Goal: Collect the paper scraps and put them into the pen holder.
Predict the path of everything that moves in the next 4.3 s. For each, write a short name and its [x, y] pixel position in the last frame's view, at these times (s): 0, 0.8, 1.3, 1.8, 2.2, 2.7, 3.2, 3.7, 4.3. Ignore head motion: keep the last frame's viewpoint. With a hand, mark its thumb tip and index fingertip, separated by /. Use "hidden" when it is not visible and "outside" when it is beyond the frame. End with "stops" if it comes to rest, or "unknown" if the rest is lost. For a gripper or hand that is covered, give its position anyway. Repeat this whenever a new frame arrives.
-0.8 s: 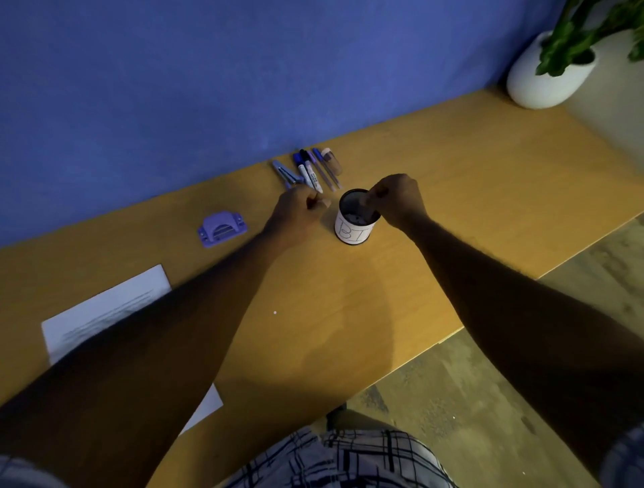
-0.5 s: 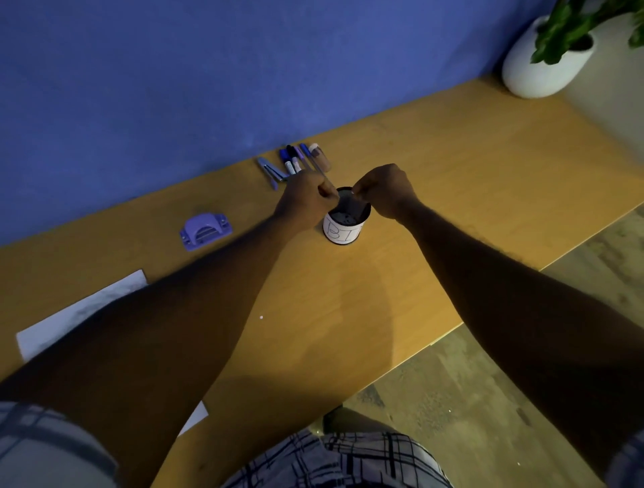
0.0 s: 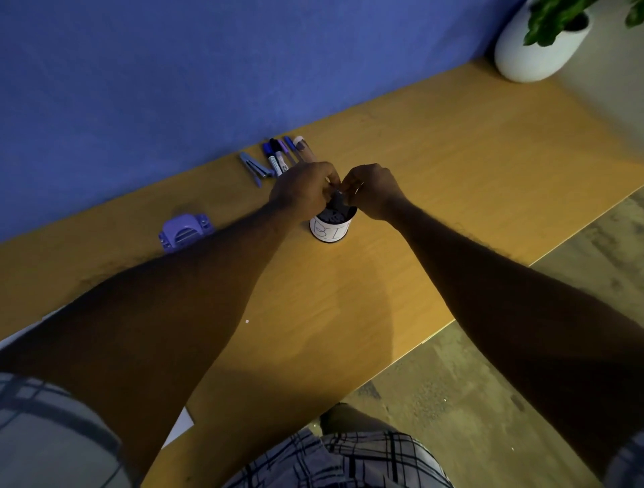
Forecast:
tiny white paper scrap: [247, 321] [247, 321] [247, 321] [247, 321] [247, 321] [247, 321] [247, 321] [244, 318] [226, 300]
left hand: [327, 196]/[334, 180] [326, 191]/[332, 172] [324, 183]/[327, 175] [265, 247]/[264, 245] [221, 310]/[215, 285] [212, 315]/[208, 295] [225, 316]/[224, 308] [246, 315]/[246, 312] [229, 301]/[225, 306]
right hand: [348, 204]/[343, 192] [348, 193]/[348, 189] [351, 192]/[345, 185] [289, 271]/[287, 259] [245, 326]/[251, 311] [248, 319]/[249, 315] [283, 281]/[284, 289] [297, 292]/[300, 295] [303, 294]/[306, 299]

